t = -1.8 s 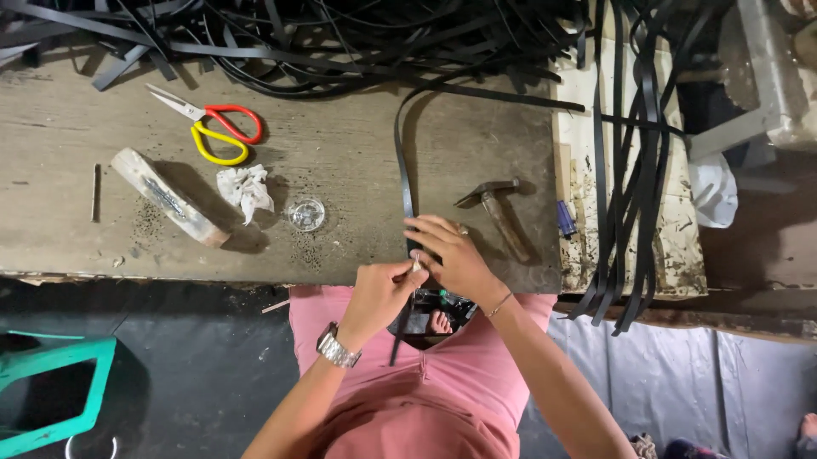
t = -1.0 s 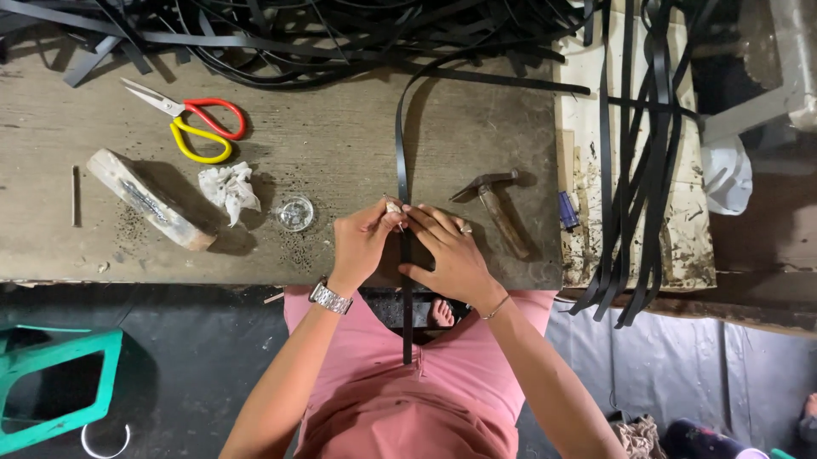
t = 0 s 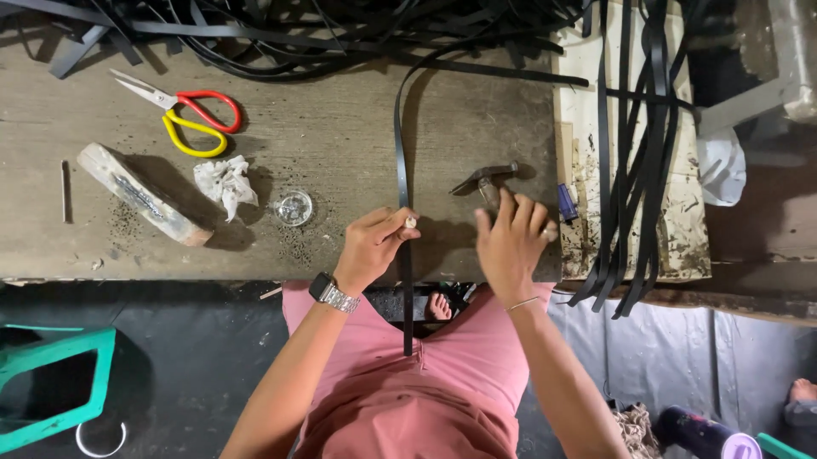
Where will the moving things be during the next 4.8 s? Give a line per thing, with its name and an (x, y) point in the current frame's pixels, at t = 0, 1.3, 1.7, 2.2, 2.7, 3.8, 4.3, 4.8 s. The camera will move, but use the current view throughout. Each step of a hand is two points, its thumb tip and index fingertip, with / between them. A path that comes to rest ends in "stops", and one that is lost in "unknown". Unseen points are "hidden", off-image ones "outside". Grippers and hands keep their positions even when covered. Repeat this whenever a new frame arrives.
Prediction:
wooden-handled hammer: (495, 201) (486, 205) (487, 209) (487, 209) (490, 205) (476, 198) stops
metal hole punch with white wrap: (410, 223) (409, 223) (381, 194) (392, 201) (408, 215) (408, 216) (405, 213) (380, 197)
left hand: (415, 227)/(416, 215) (415, 227)/(416, 215) (381, 194)/(389, 188) (398, 203)/(396, 194) (413, 221)/(413, 208) (413, 222)/(410, 208) (412, 220)/(408, 204) (385, 196)/(386, 193)
right hand: (480, 215)/(503, 193) (479, 216)/(485, 192) (404, 252)/(411, 223) (403, 257)/(410, 225) (488, 219)/(506, 209) (468, 210)/(485, 195) (399, 243)/(411, 213) (399, 256)/(406, 217)

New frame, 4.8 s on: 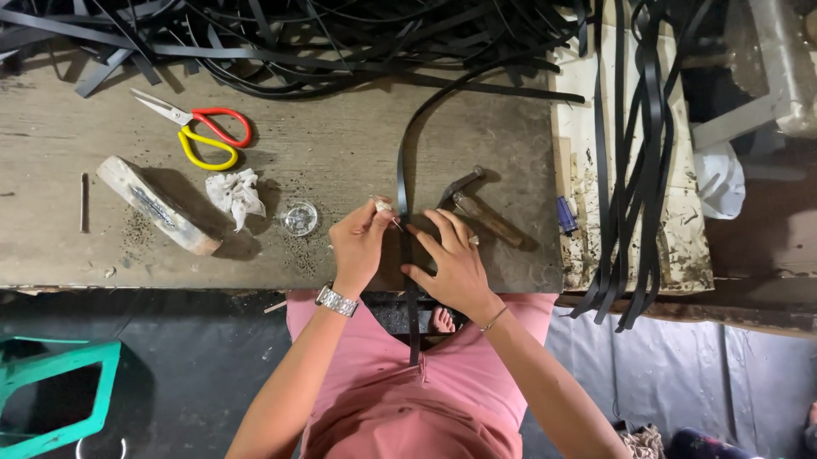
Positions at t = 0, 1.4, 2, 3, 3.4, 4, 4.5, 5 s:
wooden-handled hammer: (479, 213) (451, 231) (459, 217) (479, 203) (479, 203) (483, 199) (451, 226) (475, 213)
metal hole punch with white wrap: (384, 209) (410, 226) (411, 225) (389, 210) (394, 210) (410, 222) stops
left hand: (389, 208)/(390, 205) (413, 232)/(412, 213) (413, 231)/(411, 219) (392, 212)/(392, 208) (400, 215)/(398, 205) (415, 227)/(414, 211) stops
right hand: (402, 267)/(409, 229) (446, 260)/(462, 260) (462, 244)/(473, 247) (402, 264)/(410, 223) (400, 267)/(410, 226) (486, 219)/(498, 203) (450, 251)/(465, 243) (478, 235)/(481, 230)

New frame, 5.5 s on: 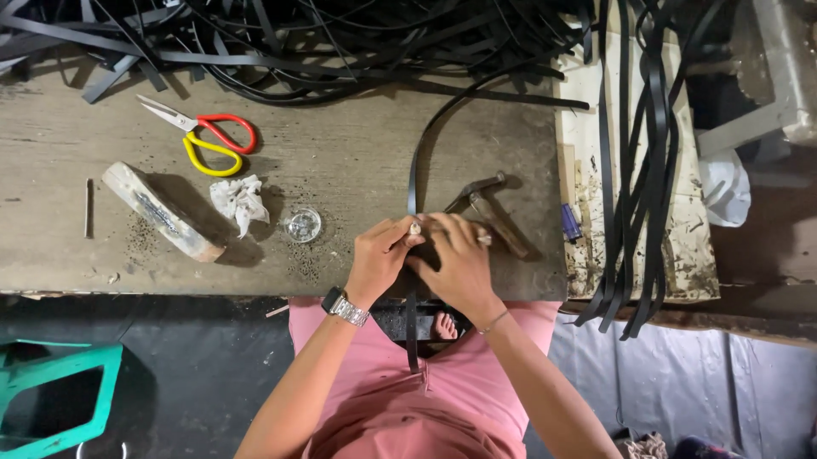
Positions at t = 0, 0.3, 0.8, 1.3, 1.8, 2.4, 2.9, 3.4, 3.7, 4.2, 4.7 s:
wooden-handled hammer: (489, 213) (489, 213) (489, 213) (489, 213) (497, 211) (488, 245) (489, 212) stops
metal hole punch with white wrap: (414, 229) (383, 213) (402, 222) (409, 227) (415, 233) (414, 237) (412, 233) (382, 251) (408, 325) (369, 294) (375, 316)
long black strap: (421, 136) (429, 146) (428, 148) (428, 148) (428, 146) (424, 147) (427, 146) (431, 150) (429, 153) (393, 158) (412, 156)
left hand: (419, 236)/(417, 222) (388, 213)/(393, 211) (410, 227)/(407, 221) (417, 233)/(413, 222) (420, 238)/(419, 224) (419, 239)/(420, 231) (422, 237)/(418, 223) (378, 245)/(384, 234) (418, 330)/(416, 344) (371, 294)/(380, 291) (383, 312)/(390, 308)
right hand: (408, 255)/(425, 229) (404, 278)/(411, 235) (404, 285)/(415, 234) (402, 285)/(416, 235) (490, 228)/(512, 225) (473, 271)/(491, 275) (492, 233)/(502, 213) (412, 268)/(424, 232) (417, 266)/(424, 232) (438, 318)/(432, 306) (359, 316)/(339, 285)

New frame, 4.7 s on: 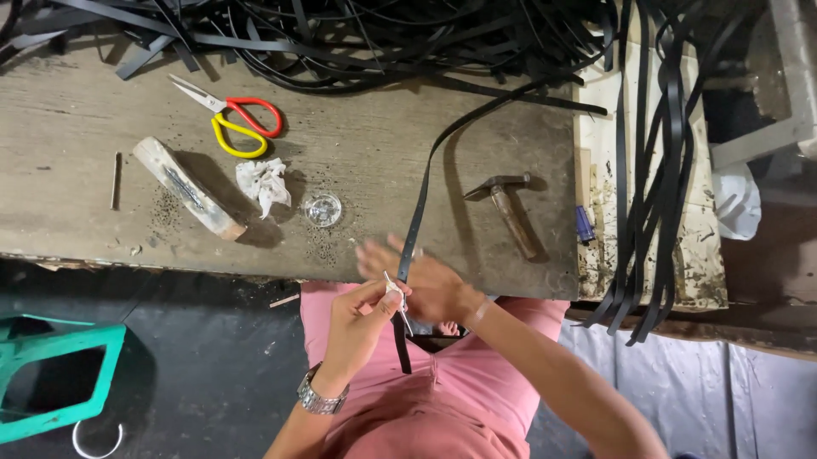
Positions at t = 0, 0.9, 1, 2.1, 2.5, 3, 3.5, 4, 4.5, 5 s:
metal hole punch with white wrap: (394, 293) (443, 300) (445, 299) (414, 248) (414, 240) (414, 229) stops
long black strap: (439, 140) (487, 140) (491, 143) (514, 138) (554, 134) (562, 148) (500, 125) (503, 133) (460, 190) (474, 151)
left hand: (401, 291)/(408, 288) (453, 312)/(456, 297) (454, 310)/(457, 295) (418, 253)/(413, 256) (452, 220)/(444, 199) (514, 205)/(511, 222) (526, 180)/(541, 183) (528, 181)/(511, 236) (454, 114)/(455, 109) (329, 114)/(337, 85)
right hand: (376, 295)/(357, 264) (485, 230)/(468, 204) (487, 226)/(474, 201) (495, 238)/(501, 198) (539, 237)/(547, 193) (514, 251)/(532, 224) (520, 251)/(558, 228) (564, 273)/(550, 273) (656, 266)/(646, 270) (672, 156)/(673, 158)

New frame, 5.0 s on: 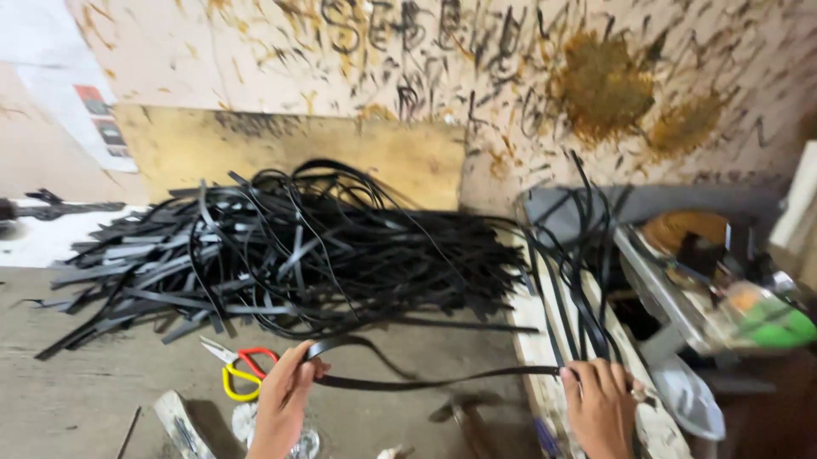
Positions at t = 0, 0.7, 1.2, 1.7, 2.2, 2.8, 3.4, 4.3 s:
long black strap: (415, 384) (358, 216) hidden hidden hidden hidden hidden hidden
long black strap: (546, 319) (546, 319) (546, 319) (546, 319) (554, 341) (540, 360) (401, 341) (410, 350)
left hand: (308, 368)/(315, 347) (273, 222)/(230, 193) (466, 410)/(477, 407) outside outside outside outside outside/(384, 446)
right hand: (564, 372)/(569, 372) (446, 227)/(450, 204) (534, 426)/(534, 413) outside outside outside (386, 364)/(377, 362) outside/(404, 449)

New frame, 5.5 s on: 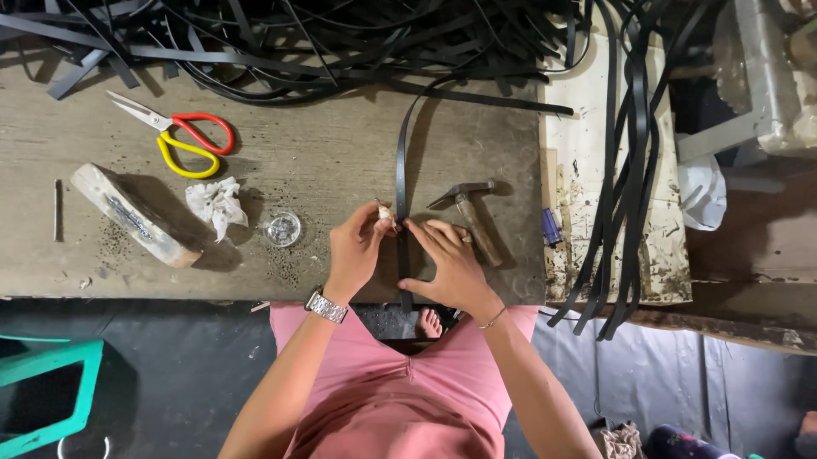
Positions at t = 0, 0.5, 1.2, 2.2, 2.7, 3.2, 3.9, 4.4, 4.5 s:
wooden-handled hammer: (471, 218) (471, 218) (477, 215) (478, 210) (471, 213) (471, 213) (473, 213) (436, 239) (441, 238)
metal hole punch with white wrap: (386, 214) (391, 218) (403, 234) (406, 236) (371, 205) (388, 213) (400, 226) stops
left hand: (383, 216)/(385, 204) (390, 220)/(390, 207) (404, 238)/(407, 224) (407, 241)/(408, 229) (369, 208)/(375, 197) (388, 220)/(379, 201) (403, 231)/(403, 215) stops
right hand: (399, 287)/(407, 222) (400, 285)/(409, 226) (467, 236)/(482, 228) (477, 226)/(490, 211) (402, 256)/(407, 229) (402, 261)/(409, 237) (470, 230)/(486, 216) (432, 264)/(447, 246) (435, 259)/(452, 260)

